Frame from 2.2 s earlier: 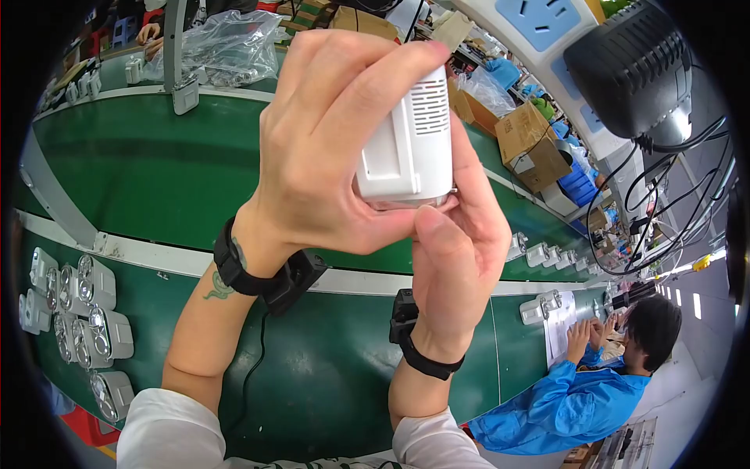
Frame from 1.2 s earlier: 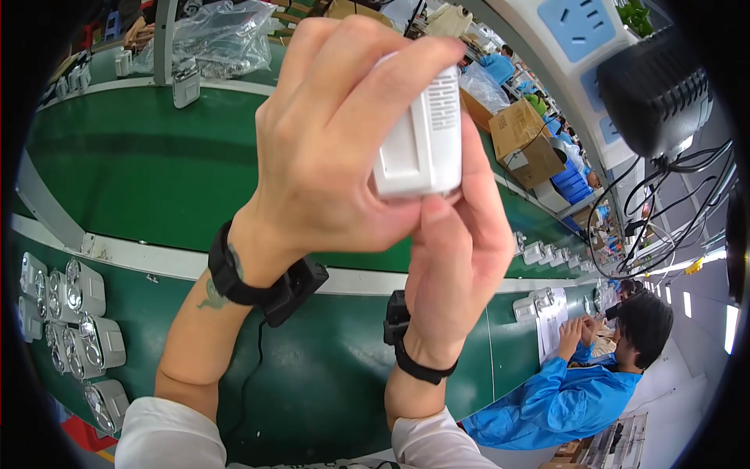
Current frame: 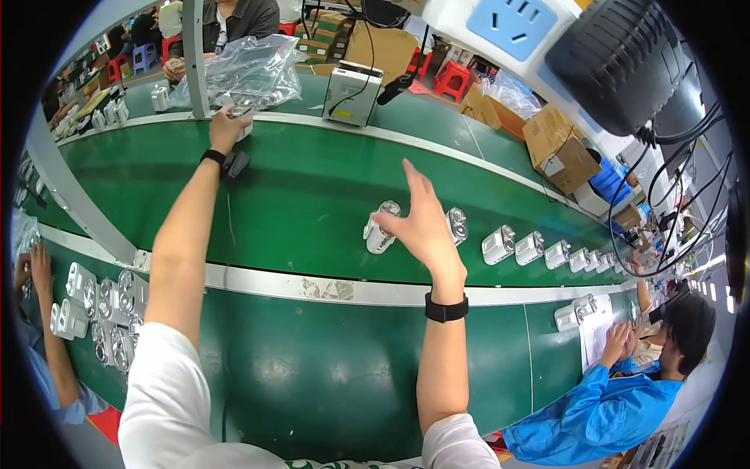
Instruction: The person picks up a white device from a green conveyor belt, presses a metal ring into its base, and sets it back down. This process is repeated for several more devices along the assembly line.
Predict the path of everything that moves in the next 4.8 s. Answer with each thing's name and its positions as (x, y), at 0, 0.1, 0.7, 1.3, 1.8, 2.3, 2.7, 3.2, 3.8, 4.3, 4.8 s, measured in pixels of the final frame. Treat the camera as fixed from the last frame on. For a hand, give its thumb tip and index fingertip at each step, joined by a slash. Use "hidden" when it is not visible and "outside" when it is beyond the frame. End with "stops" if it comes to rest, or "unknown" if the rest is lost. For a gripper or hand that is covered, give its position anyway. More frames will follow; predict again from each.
white device with chrome base: (239, 124) (261, 117) (438, 154) (338, 154) (351, 171) (373, 156) (370, 179) hidden hidden hidden (394, 259)
white device with chrome base: (148, 341) (148, 341) (148, 341) (148, 341) (148, 341) (148, 341) (148, 341) (148, 341) (137, 346) (316, 151) (317, 117)
left hand: (249, 117)/(236, 105) (268, 116)/(255, 101) (411, 180)/(399, 108) (425, 148)/(370, 59) (425, 178)/(417, 75) (425, 175)/(425, 78) (421, 142)/(421, 142) (286, 115)/(272, 107) (300, 115)/(299, 112) (329, 126)/(330, 116) (347, 155)/(297, 60)
right hand: (378, 219)/(409, 164) (370, 206)/(411, 146) (404, 171)/(449, 131) (418, 180)/(446, 123) (428, 198)/(437, 124) (431, 187)/(449, 123) (374, 182)/(424, 124) (318, 189)/(339, 137) (158, 361)/(121, 311) (311, 177)/(336, 109) (334, 173)/(361, 106)

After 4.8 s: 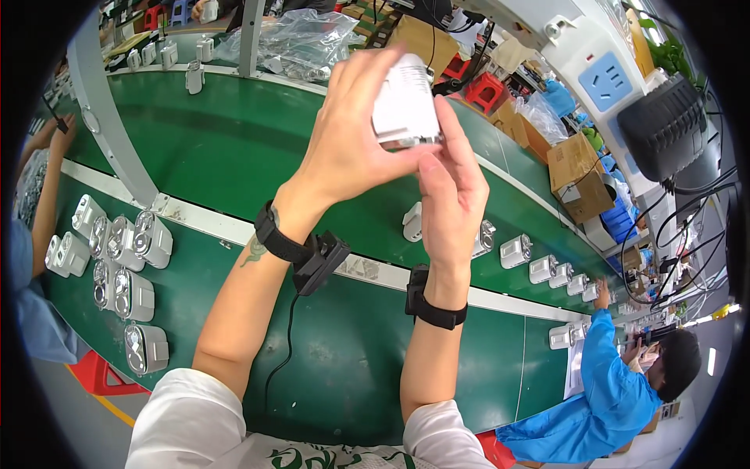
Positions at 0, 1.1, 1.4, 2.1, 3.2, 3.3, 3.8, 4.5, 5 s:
white device with chrome base: (405, 103) (407, 118) (403, 122) (414, 127) (452, 131) (453, 130) (461, 134) (459, 145) (457, 149)
left hand: (422, 144)/(402, 47) (409, 157)/(417, 48) (420, 162)/(418, 52) (432, 158)/(442, 57) (459, 189)/(458, 65) (463, 183)/(453, 66) (480, 189)/(455, 64) (469, 173)/(458, 82) (461, 210)/(443, 54)
right hand: (413, 157)/(442, 105) (423, 170)/(442, 100) (421, 179)/(445, 106) (423, 182)/(440, 109) (456, 192)/(506, 129) (459, 190)/(508, 129) (463, 195)/(509, 118) (426, 188)/(496, 127) (405, 244)/(512, 117)

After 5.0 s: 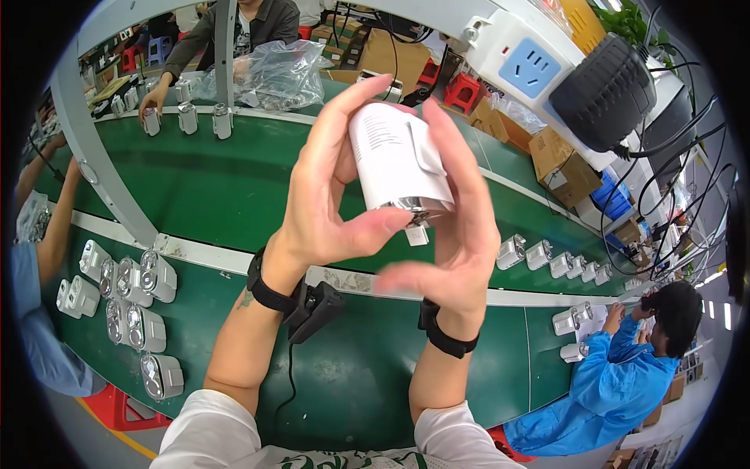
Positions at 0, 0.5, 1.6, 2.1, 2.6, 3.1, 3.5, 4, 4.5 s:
white device with chrome base: (400, 164) (424, 202) (455, 220) (460, 229) (462, 229) (468, 227) (468, 208) (461, 211) (458, 216)
left hand: (411, 217)/(381, 79) (416, 279)/(430, 91) (435, 300)/(460, 136) (439, 301)/(468, 159) (430, 297)/(467, 166) (464, 315)/(451, 153) (441, 267)/(424, 127) (428, 291)/(433, 119) (435, 294)/(459, 129)
right hand: (368, 254)/(446, 125) (435, 276)/(420, 145) (468, 301)/(469, 171) (453, 305)/(476, 185) (473, 307)/(474, 187) (458, 306)/(478, 189) (473, 271)/(474, 173) (431, 306)/(495, 168) (403, 260)/(497, 195)

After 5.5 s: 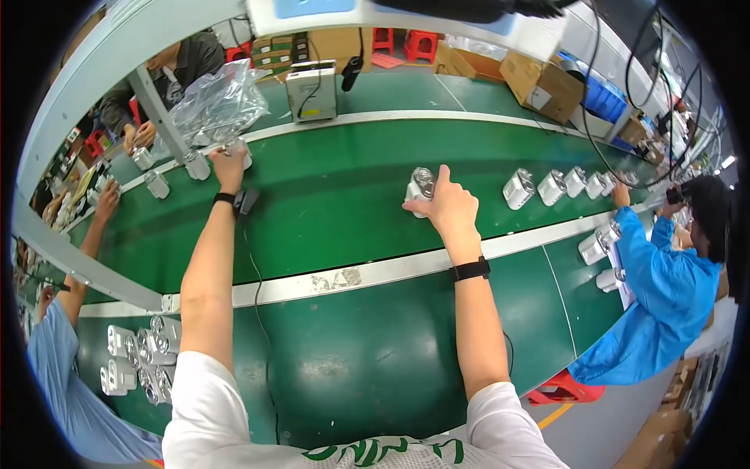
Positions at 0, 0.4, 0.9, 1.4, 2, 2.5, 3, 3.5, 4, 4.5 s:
white device with chrome base: (237, 155) (328, 164) (334, 139) (302, 119) (304, 133) (351, 180) (344, 168) (397, 203) (388, 215) (388, 215)
white device with chrome base: (197, 165) (197, 165) (197, 165) (197, 165) (197, 165) (197, 165) (197, 165) (231, 144) (274, 144) (341, 147)
left hand: (243, 146)/(220, 146) (300, 144)/(315, 141) (341, 125)/(321, 126) (342, 137)/(281, 84) (361, 158)/(284, 68) (322, 150)/(299, 152) (342, 150)/(349, 155) (257, 148)/(214, 147) (271, 140)/(267, 132) (342, 136)/(336, 120)
right hand: (412, 202)/(438, 180) (338, 173)/(362, 119) (335, 167)/(356, 129) (350, 159)/(359, 113) (338, 179)/(356, 90) (352, 194)/(361, 153) (335, 188)/(364, 143) (393, 208)/(396, 167) (365, 181)/(367, 127) (347, 179)/(369, 126)

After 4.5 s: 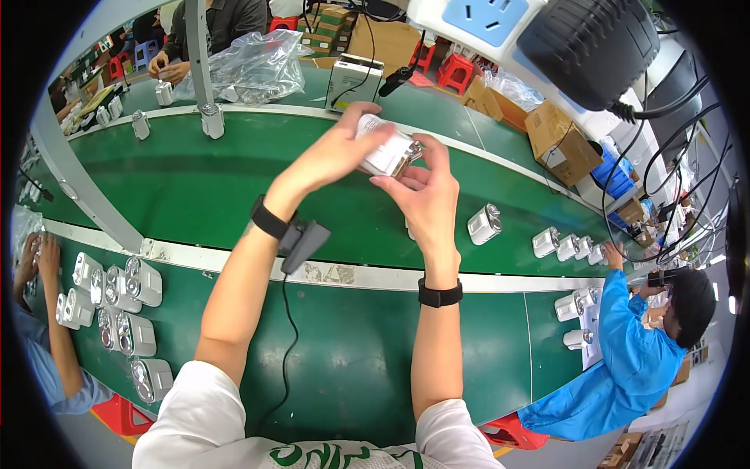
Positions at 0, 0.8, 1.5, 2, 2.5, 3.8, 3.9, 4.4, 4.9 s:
white device with chrome base: (388, 148) (389, 130) (389, 118) (384, 127) (377, 127) (372, 135) (372, 134) (372, 138) (398, 130)
left hand: (391, 138)/(383, 120) (414, 156)/(387, 100) (411, 157)/(386, 66) (412, 174)/(417, 60) (407, 181)/(432, 54) (412, 178)/(430, 60) (412, 181)/(428, 64) (417, 193)/(418, 72) (416, 177)/(403, 77)
right hand: (380, 180)/(416, 137) (384, 170)/(428, 137) (397, 182)/(431, 125) (416, 184)/(435, 108) (423, 190)/(440, 108) (417, 198)/(447, 111) (417, 198)/(445, 110) (409, 208)/(437, 115) (407, 171)/(425, 124)

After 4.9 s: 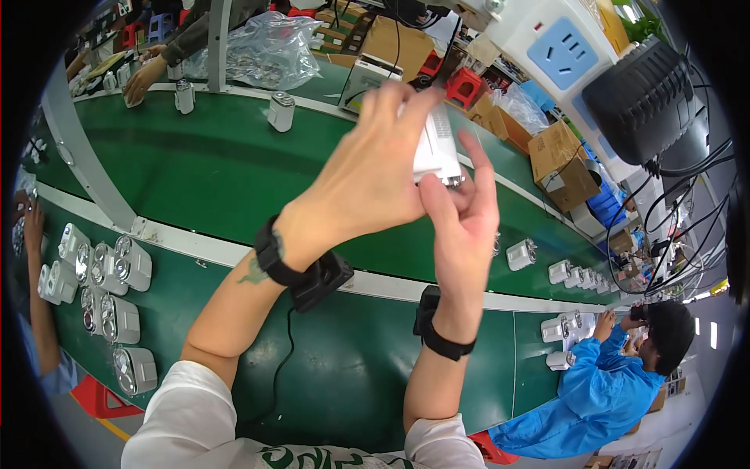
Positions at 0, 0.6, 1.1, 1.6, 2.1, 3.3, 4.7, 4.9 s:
white device with chrome base: (436, 145) (423, 220) (440, 225) (457, 229) (474, 233) stops
white device with chrome base: (281, 111) (287, 112) (384, 166) (421, 139) (432, 124) (434, 131) (414, 222) (415, 220)
left hand: (437, 192)/(443, 92) (303, 114)/(277, 97) (383, 146)/(399, 143) (447, 156)/(405, 113) (441, 165)/(435, 62) (428, 182)/(454, 75) (287, 95)/(243, 78) (245, 101)/(216, 93)
right hand: (432, 185)/(452, 141) (421, 210)/(439, 195) (389, 190)/(423, 140) (412, 175)/(446, 158) (449, 187)/(464, 141) (453, 183)/(465, 137) (410, 224)/(432, 196) (411, 224)/(439, 196)

